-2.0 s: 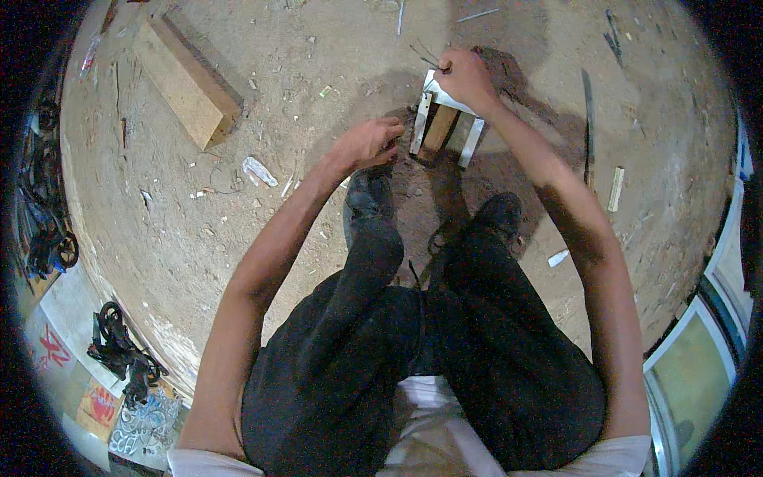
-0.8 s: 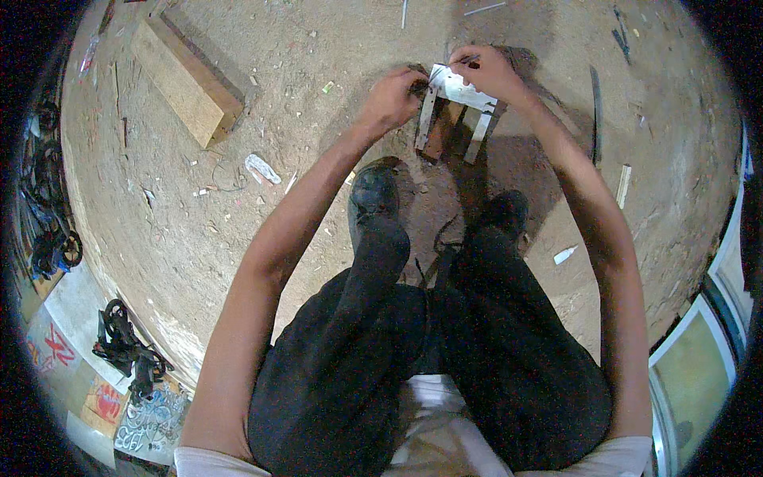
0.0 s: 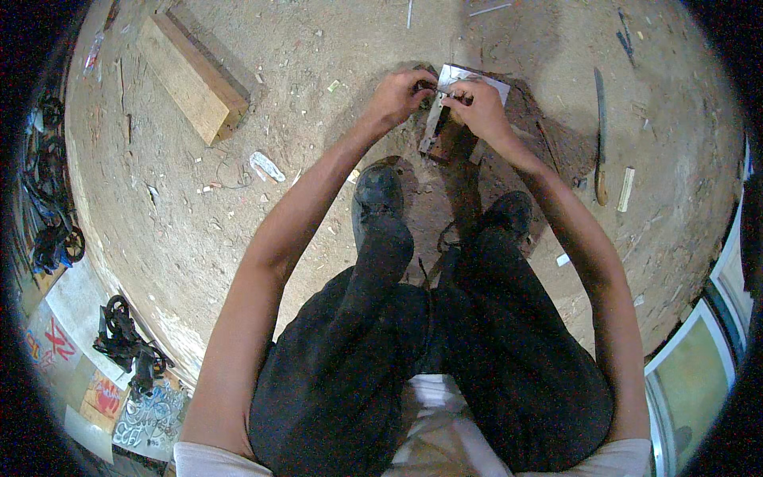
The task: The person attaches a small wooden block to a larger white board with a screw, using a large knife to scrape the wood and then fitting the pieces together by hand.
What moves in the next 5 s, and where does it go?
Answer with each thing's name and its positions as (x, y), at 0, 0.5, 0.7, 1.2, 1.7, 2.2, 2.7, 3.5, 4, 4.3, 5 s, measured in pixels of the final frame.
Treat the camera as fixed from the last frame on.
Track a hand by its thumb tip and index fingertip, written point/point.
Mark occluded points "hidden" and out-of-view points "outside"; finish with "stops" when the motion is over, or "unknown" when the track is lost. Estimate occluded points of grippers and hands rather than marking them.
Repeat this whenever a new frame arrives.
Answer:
bunch of thin wire pieces: (446, 92) (443, 91) (447, 76) (448, 56) (453, 52) (446, 49) (450, 42) (454, 54) (431, 41) (445, 40) (442, 40)
thin dark tie wire: (430, 88) (426, 91) (430, 88) (435, 88) (435, 86) (431, 82) (420, 79) (430, 70) (429, 69) (437, 68) (413, 55)
left hand: (430, 94)/(434, 83) (425, 93)/(428, 84) (428, 93)/(430, 85) (428, 93)/(434, 85) (425, 88)/(431, 82) (429, 86)/(426, 82) (417, 81)/(415, 76) (420, 68)/(418, 75) (421, 57)/(432, 61) (437, 70)/(442, 58) (393, 50)/(382, 34)
right hand: (444, 100)/(449, 91) (439, 98)/(443, 88) (439, 81)/(443, 76) (452, 69)/(456, 64) (450, 66)/(455, 68) (447, 64)/(448, 66) (448, 57)/(445, 58) (448, 58)/(452, 67) (446, 49)/(445, 52) (448, 49)/(451, 51) (449, 51)/(452, 55)

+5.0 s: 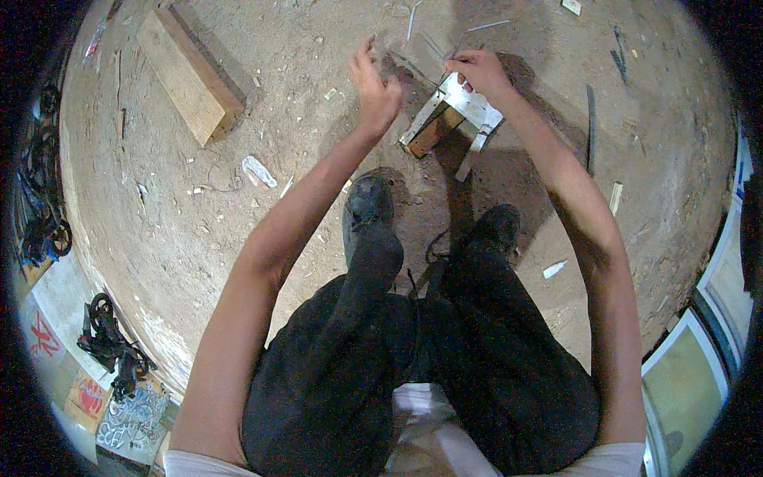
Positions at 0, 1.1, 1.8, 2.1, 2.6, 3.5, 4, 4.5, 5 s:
thin dark tie wire: (412, 67) (433, 83) (438, 89) (442, 86) (439, 77) (416, 68) stops
left hand: (393, 61)/(383, 44) (421, 87)/(420, 85) (424, 81)/(436, 87) (440, 91)/(445, 86) (436, 79)/(439, 80) (432, 80)/(433, 80) stops
right hand: (447, 65)/(449, 69) (456, 74)/(455, 80) (452, 67)/(453, 73) (447, 61)/(451, 60) (446, 58)/(446, 56) (450, 76)/(449, 70) (439, 79)/(441, 72) (442, 90)/(444, 82) (437, 88)/(439, 71)

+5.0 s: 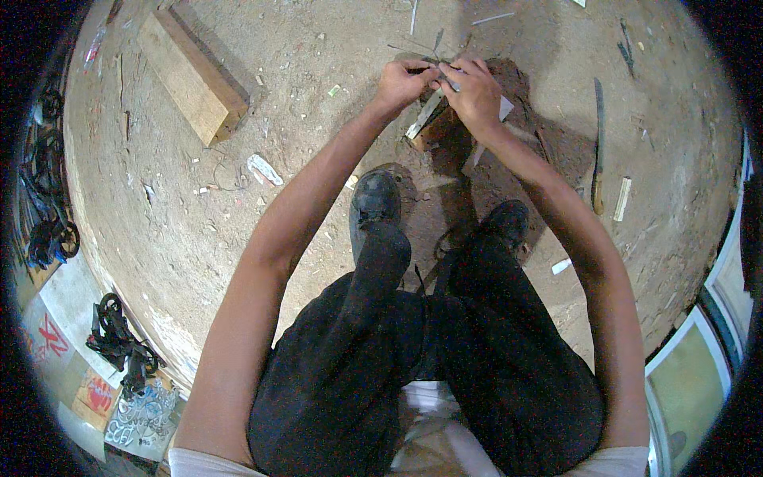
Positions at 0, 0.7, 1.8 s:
bunch of thin wire pieces: (446, 57) (462, 62) (450, 52)
right hand: (445, 82)/(447, 65) (447, 79)/(448, 75) (455, 68)/(447, 53)

